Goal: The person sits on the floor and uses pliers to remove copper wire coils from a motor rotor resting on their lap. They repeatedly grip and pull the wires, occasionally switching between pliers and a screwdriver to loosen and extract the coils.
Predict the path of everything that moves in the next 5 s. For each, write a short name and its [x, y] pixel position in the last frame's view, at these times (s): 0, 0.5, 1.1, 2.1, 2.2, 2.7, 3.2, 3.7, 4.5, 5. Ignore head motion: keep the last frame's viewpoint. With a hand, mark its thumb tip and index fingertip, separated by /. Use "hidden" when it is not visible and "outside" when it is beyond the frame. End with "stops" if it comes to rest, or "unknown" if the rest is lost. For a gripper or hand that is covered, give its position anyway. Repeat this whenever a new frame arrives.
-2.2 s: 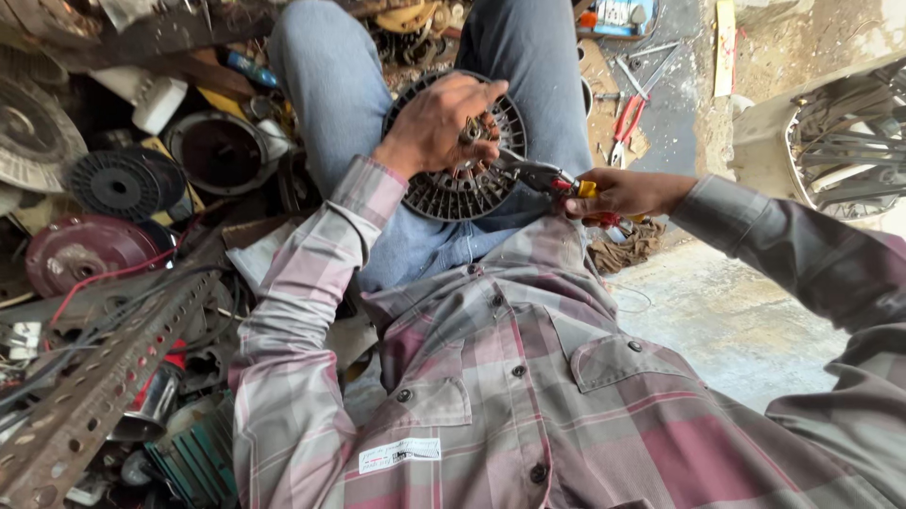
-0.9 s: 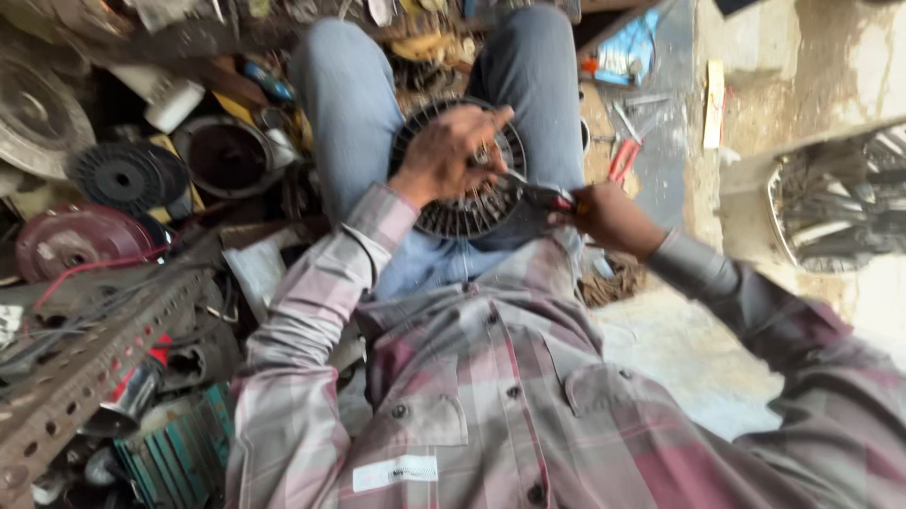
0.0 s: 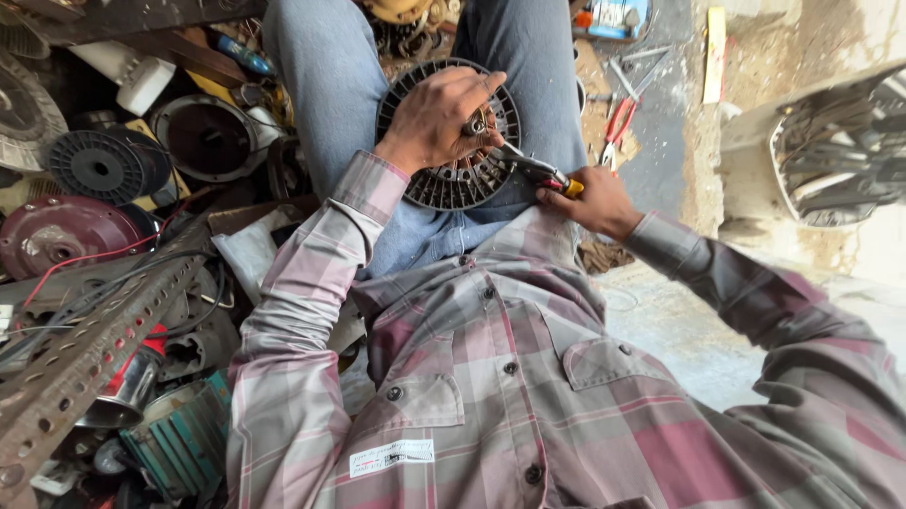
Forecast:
right hand: [550, 186]/[576, 188] [544, 210]/[568, 205] [556, 212]/[571, 203] [561, 223]/[552, 206] [553, 222]/[562, 194] [543, 202]/[559, 203] [568, 212]/[588, 206] [570, 223]/[590, 218] [556, 195]/[579, 193] [561, 214]/[556, 193]

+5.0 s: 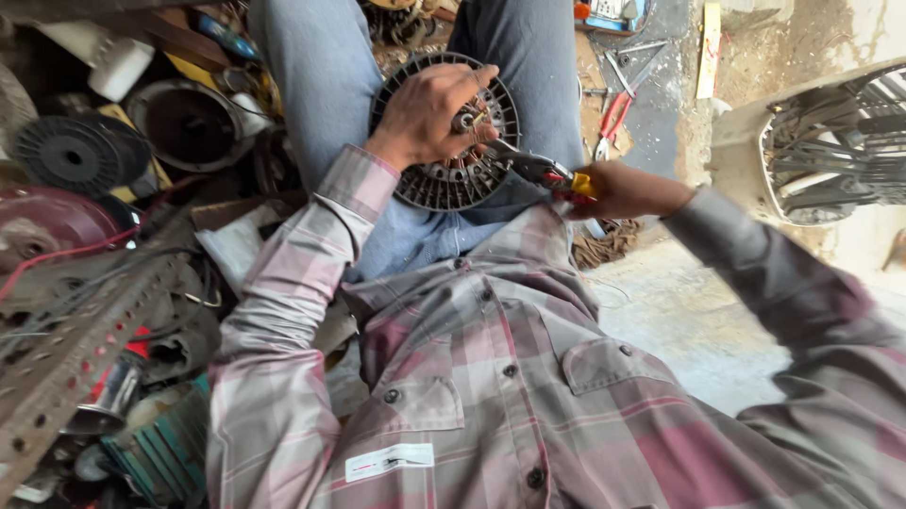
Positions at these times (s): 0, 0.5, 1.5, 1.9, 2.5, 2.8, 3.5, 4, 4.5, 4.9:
motor stator with copper coils: [459, 126] [460, 133] [458, 130] [458, 127] [458, 127] [458, 119] [462, 131] [476, 135] [448, 126] [441, 127]
left hand: [495, 136]/[491, 66] [500, 145]/[495, 72] [492, 152]/[494, 63] [492, 152]/[501, 67] [487, 156]/[497, 73] [484, 155]/[497, 74] [468, 154]/[453, 100] [464, 142]/[461, 127] [383, 159]/[365, 126] [361, 147]/[350, 122]
right hand: [555, 213]/[551, 191] [541, 204]/[565, 198] [564, 198]/[580, 202] [561, 186]/[581, 184] [545, 206]/[566, 204] [536, 192]/[548, 181] outside [558, 89]/[502, 43] [437, 191]/[399, 84] [452, 193]/[424, 106]

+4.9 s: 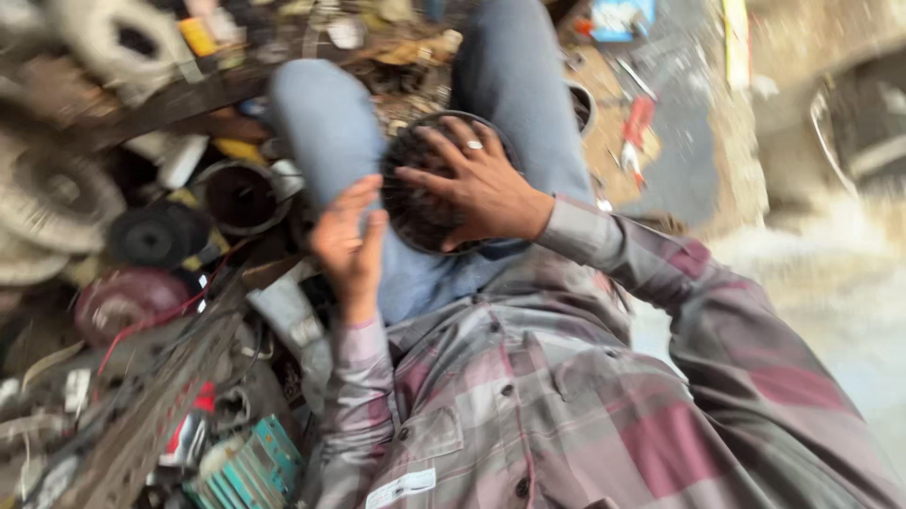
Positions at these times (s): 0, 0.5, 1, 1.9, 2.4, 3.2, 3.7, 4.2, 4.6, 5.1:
round black ribbed fan cover: [450, 182] [442, 192] [442, 192] [442, 194] [438, 198] [445, 192] stops
teal-handled needle-nose pliers: hidden [587, 177] [573, 178] [513, 230] [502, 219] [503, 211] [615, 176] [608, 177] [517, 232] [494, 230]
left hand: [376, 208]/[364, 186] [198, 239]/[192, 230] [166, 260]/[166, 254] [465, 149]/[473, 133] [466, 151]/[469, 137] [457, 142]/[467, 130] [441, 142]/[445, 129] [446, 144]/[445, 122] [459, 140]/[462, 123] [449, 142]/[454, 129]
right hand: [469, 234]/[431, 160] [595, 156]/[590, 156] [576, 178]/[580, 181] [554, 239]/[535, 227] [521, 236]/[496, 220] [534, 248]/[529, 221] [618, 208]/[611, 199] [622, 224]/[596, 207] [558, 273]/[528, 257] [525, 260]/[518, 229]

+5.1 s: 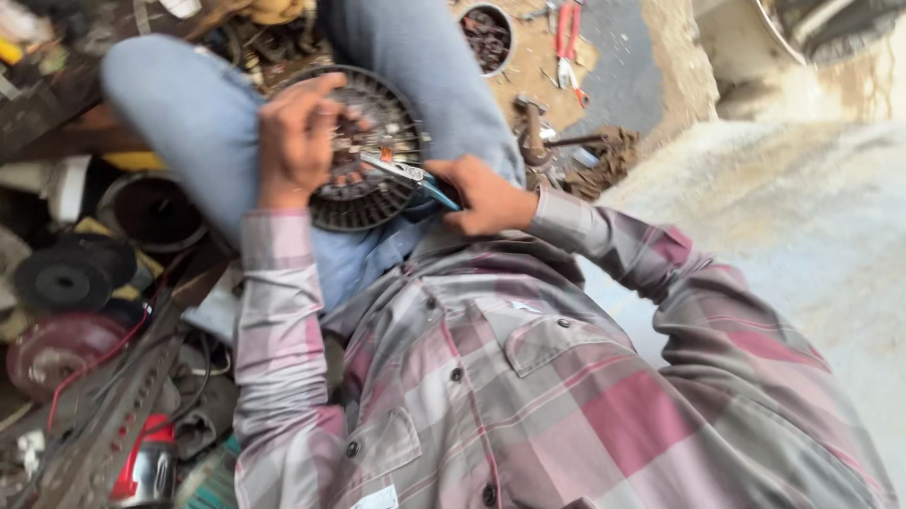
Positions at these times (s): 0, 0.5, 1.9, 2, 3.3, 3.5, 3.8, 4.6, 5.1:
teal-handled needle-nose pliers: [422, 180] [521, 83] [539, 76] [538, 83] [502, 132] [534, 82] [536, 86] [423, 177] [538, 75]
left hand: [328, 93]/[336, 76] [309, 101]/[316, 81] [318, 90]/[329, 77] [311, 93]/[322, 78] [316, 88]/[332, 74] [307, 100]/[319, 84] [294, 107]/[300, 84] [321, 90]/[337, 72] [306, 101]/[321, 85]
right hand: [461, 204]/[446, 172] [540, 109]/[530, 108] [539, 118]/[535, 106] [546, 107]/[538, 101] [508, 165]/[491, 136] [539, 105]/[527, 101] [546, 112]/[531, 106] [455, 216]/[446, 192] [528, 113]/[528, 110]

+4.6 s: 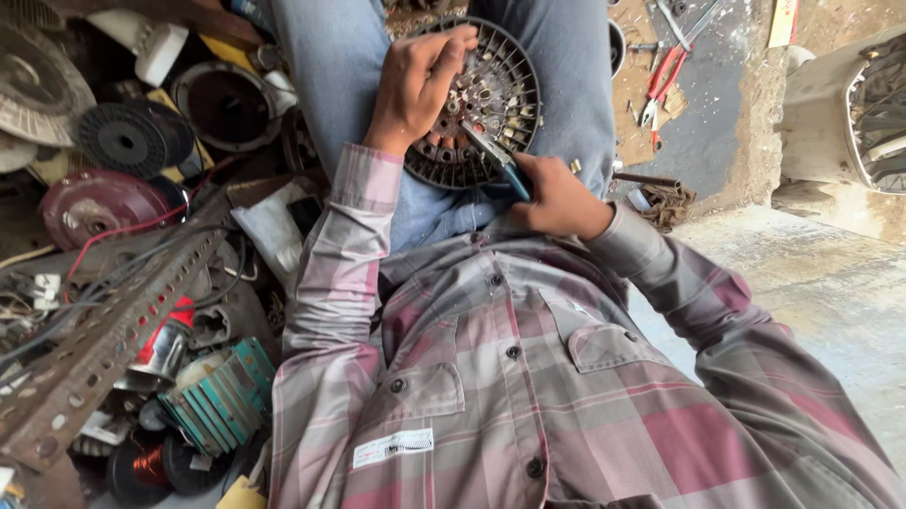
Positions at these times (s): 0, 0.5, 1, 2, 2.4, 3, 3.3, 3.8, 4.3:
teal-handled needle-nose pliers: [504, 164] [652, 105] [649, 114] [509, 175] [598, 150] [661, 110] [535, 185] [501, 171] [505, 177]
left hand: [460, 43]/[472, 33] [442, 49]/[457, 39] [443, 53]/[454, 42] [452, 43]/[470, 37] [449, 50]/[467, 46] [437, 57]/[449, 41] [471, 53]/[482, 52] [456, 43]/[476, 43] [438, 41]/[464, 43]
right hand: [521, 212]/[521, 186] [628, 137]/[628, 135] [645, 156]/[626, 139] [519, 217]/[508, 177] [594, 180]/[592, 156] [655, 149]/[638, 138] [582, 223]/[559, 203] [511, 218]/[507, 192] [510, 218]/[498, 191]

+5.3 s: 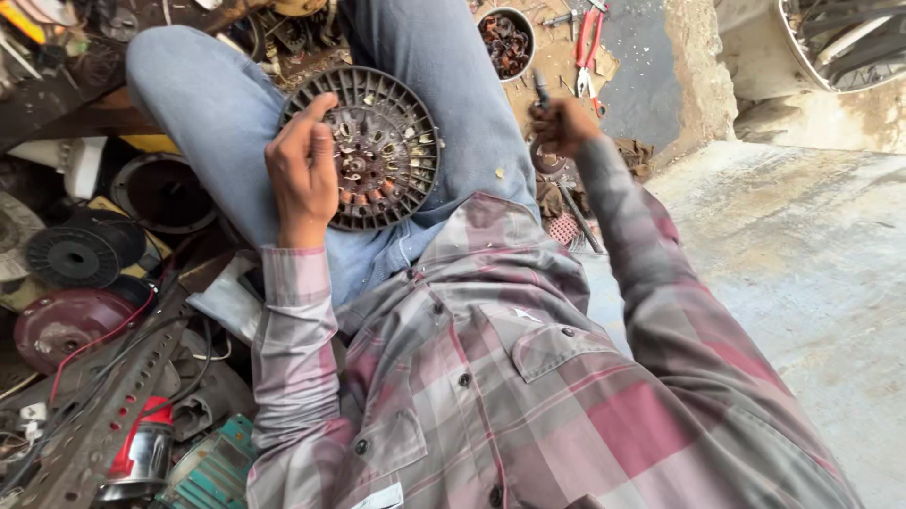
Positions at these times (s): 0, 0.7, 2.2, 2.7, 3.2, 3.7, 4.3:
teal-handled needle-nose pliers: [542, 93] [435, 190] [447, 208] [430, 184] [550, 92] [538, 104] [429, 188]
left hand: [322, 118]/[334, 97] [349, 102]/[370, 89] [346, 97]/[367, 89] [329, 93]/[348, 80] [327, 106]/[347, 102] [323, 115]/[336, 95] [339, 105]/[360, 90]
right hand: [550, 114]/[548, 113] [469, 236]/[450, 221] [495, 234]/[467, 225] [465, 224]/[448, 200] [551, 116]/[549, 115] [549, 151]/[526, 138] [482, 227]/[463, 210]

